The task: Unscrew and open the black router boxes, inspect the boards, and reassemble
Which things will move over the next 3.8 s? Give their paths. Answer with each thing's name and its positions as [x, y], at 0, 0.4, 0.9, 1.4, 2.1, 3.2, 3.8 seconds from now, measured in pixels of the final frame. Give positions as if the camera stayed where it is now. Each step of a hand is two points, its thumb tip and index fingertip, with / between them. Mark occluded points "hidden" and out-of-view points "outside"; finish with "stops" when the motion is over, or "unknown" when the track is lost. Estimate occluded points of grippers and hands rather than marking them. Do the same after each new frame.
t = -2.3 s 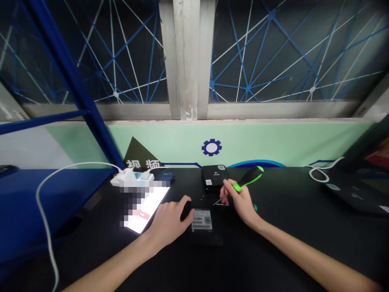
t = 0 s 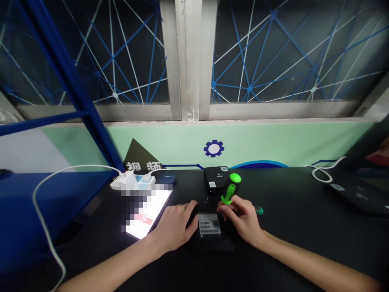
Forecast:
green and black screwdriver: [229, 192] [233, 187] [233, 184] [231, 185] [232, 186] stops
left hand: [197, 216]/[197, 206] [201, 211]/[200, 202] [206, 241]/[206, 200] stops
right hand: [220, 207]/[222, 212] [226, 200]/[223, 203] [226, 200]/[224, 203] [222, 201]/[229, 207] [225, 202]/[224, 206] [226, 201]/[223, 207] [222, 205]/[228, 207]

